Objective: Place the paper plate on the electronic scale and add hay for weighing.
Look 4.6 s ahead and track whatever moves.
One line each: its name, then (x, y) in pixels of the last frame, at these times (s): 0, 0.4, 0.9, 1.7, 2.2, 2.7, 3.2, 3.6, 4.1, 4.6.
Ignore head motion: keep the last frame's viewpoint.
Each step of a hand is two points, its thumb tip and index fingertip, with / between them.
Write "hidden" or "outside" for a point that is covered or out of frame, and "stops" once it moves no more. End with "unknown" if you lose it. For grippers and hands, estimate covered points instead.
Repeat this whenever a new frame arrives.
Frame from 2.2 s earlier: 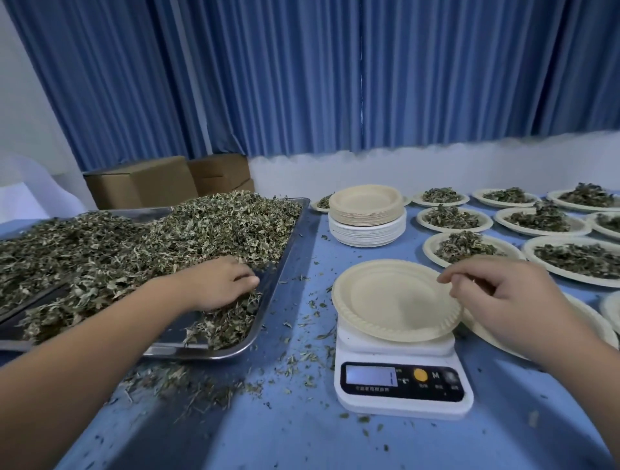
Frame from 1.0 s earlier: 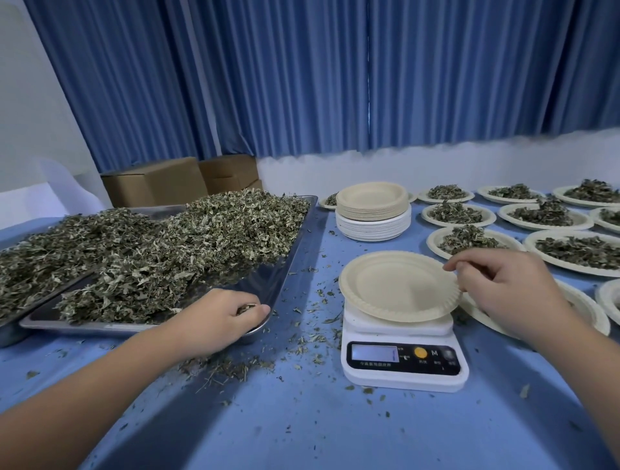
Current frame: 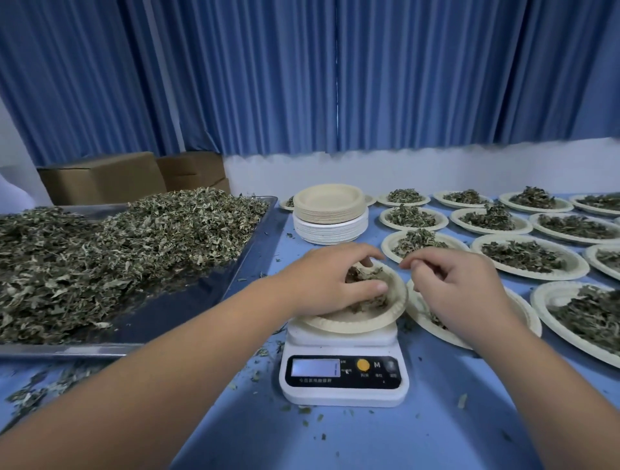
handful of dried hay: (365, 288) (329, 295) stops
handful of dried hay: hidden hidden hidden hidden hidden (183, 280) (185, 272) (185, 268) (183, 273) (240, 232)
left hand: (383, 283)/(384, 259) (317, 273)/(325, 274) (136, 276)/(141, 260) (159, 295)/(151, 270) (208, 306)/(211, 272) (194, 272)/(197, 251) (168, 267)/(186, 252) (203, 276)/(190, 261) (183, 259)/(200, 258) (245, 207)/(252, 219)
right hand: (413, 265)/(398, 273) (406, 268)/(387, 277) (247, 292)/(239, 300) (246, 312)/(237, 318) (320, 271)/(303, 276) (366, 250)/(346, 254) (371, 252)/(350, 256) (375, 252)/(353, 258) (375, 252)/(355, 258) (389, 248)/(367, 249)

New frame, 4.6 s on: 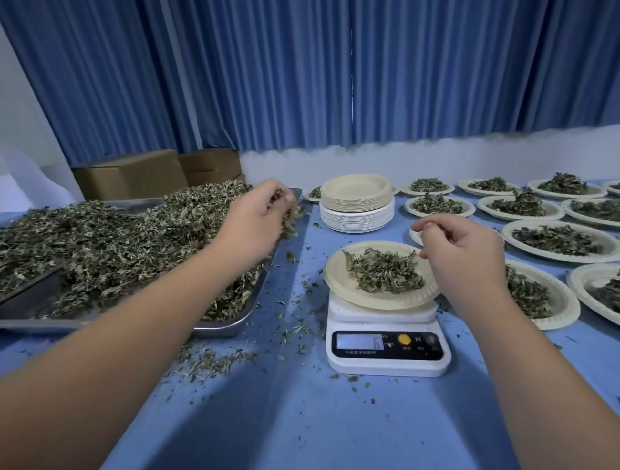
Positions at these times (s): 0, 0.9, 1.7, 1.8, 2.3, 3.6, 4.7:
handful of dried hay: (288, 215) (375, 258) hidden hidden hidden hidden hidden
pinch of dried hay: hidden hidden hidden hidden (363, 249) (360, 219) hidden
left hand: (289, 193)/(296, 203) (300, 194)/(322, 200) (320, 254)/(325, 247) (316, 252)/(321, 247) (313, 255)/(318, 250) (319, 254)/(321, 257) (308, 263)/(312, 253)
right hand: (429, 228)/(409, 229) (427, 229)/(408, 229) (414, 217)/(405, 207) (396, 213)/(394, 206) (331, 227)/(358, 244) (360, 220)/(363, 223) (435, 236)/(426, 250)

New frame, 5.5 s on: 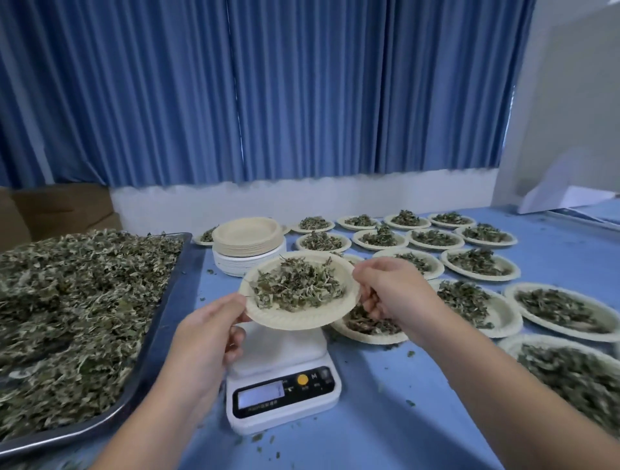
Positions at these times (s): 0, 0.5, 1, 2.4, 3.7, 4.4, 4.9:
beige paper plate: (299, 290) (484, 255) (569, 245) (542, 257) hidden hidden hidden
left hand: (243, 300)/(254, 300) (424, 264)/(431, 261) (432, 282)/(453, 278) (411, 278)/(423, 265) (135, 326)/(132, 344) (134, 327)/(135, 345) (128, 327)/(127, 347)
right hand: (357, 275)/(350, 276) (539, 256)/(535, 252) outside (562, 252)/(563, 257) (236, 239)/(241, 234) (248, 239)/(246, 239) (254, 233)/(256, 237)

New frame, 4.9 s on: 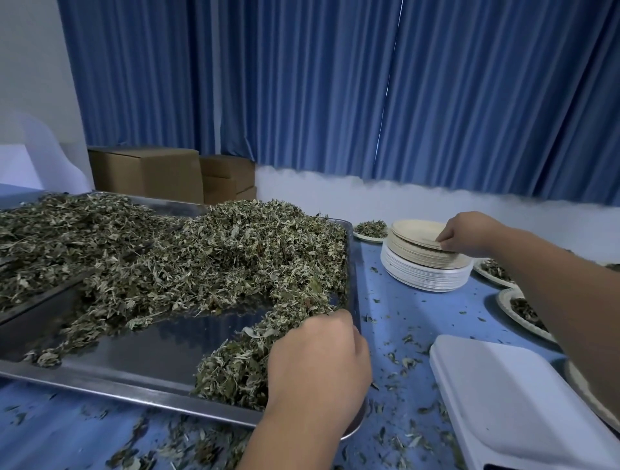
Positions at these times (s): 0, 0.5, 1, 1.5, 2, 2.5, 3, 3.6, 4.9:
beige paper plate: (428, 235) (430, 228) (500, 318) (537, 394) (533, 390) stops
handful of dried hay: hidden hidden hidden hidden hidden hidden hidden (337, 361) (325, 304)
left hand: (350, 321)/(345, 343) (354, 318)/(349, 334) (343, 294)/(350, 309) (270, 260)/(294, 287) (363, 339)/(329, 354) (375, 363)/(330, 355) (391, 387)/(343, 361) (376, 354)/(333, 369) (352, 276)/(338, 285)
right hand: (448, 242)/(445, 248) (454, 233)/(457, 236) (556, 366)/(533, 357) (613, 443)/(571, 429) outside (619, 392)/(606, 402) outside/(603, 400) outside/(607, 400) outside

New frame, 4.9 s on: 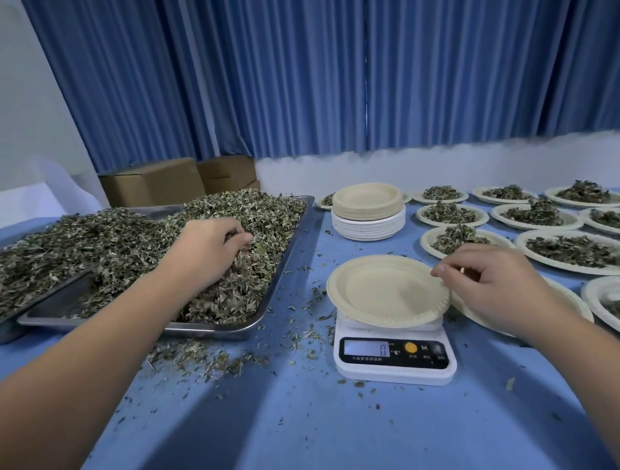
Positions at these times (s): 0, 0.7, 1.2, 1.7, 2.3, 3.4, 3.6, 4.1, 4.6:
handful of dried hay: (235, 254) (395, 272) (392, 285) stops
handful of dried hay: hidden hidden hidden hidden hidden hidden hidden (240, 292) (238, 267)
left hand: (250, 232)/(245, 240) (402, 235)/(404, 245) (349, 233)/(363, 231) (321, 327)/(334, 302) (324, 319)/(326, 328) (364, 274)/(369, 248) (303, 256)/(306, 256) (239, 300)/(247, 280) (214, 264)/(245, 256)
right hand: (437, 270)/(430, 282) (439, 267)/(434, 278) (442, 266)/(435, 276) (453, 258)/(446, 266) (430, 280)/(434, 280) (437, 283)/(435, 287) (440, 281)/(439, 287) (450, 275)/(446, 282) (451, 269)/(445, 273)

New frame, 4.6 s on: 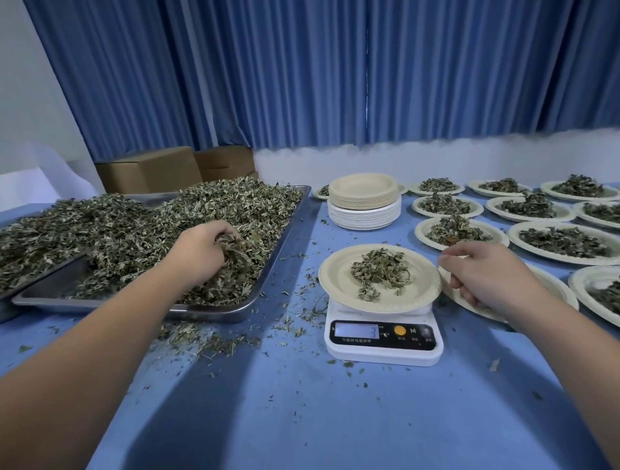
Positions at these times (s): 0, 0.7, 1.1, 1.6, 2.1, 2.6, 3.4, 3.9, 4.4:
beige paper plate: (380, 277) (380, 277) (380, 277) (380, 277) (380, 277) (380, 277) (380, 277) (381, 279) (487, 244)
handful of dried hay: (232, 252) (363, 263) (361, 270) (361, 270) (361, 270) (361, 270) hidden hidden hidden
left hand: (208, 248)/(239, 240) (367, 242)/(376, 217) (352, 243)/(361, 225) (359, 230)/(378, 211) (303, 214)/(311, 215) (247, 285)/(261, 262) (327, 229)/(336, 228) (322, 246)/(316, 276) (409, 234)/(415, 214)
right hand: (442, 256)/(436, 260) (445, 253)/(439, 252) (443, 253)/(439, 253) (444, 252)/(441, 253) (447, 252)/(443, 252) (445, 253)/(441, 254) (449, 261)/(442, 274) (433, 265)/(431, 283) (570, 246)/(559, 239)

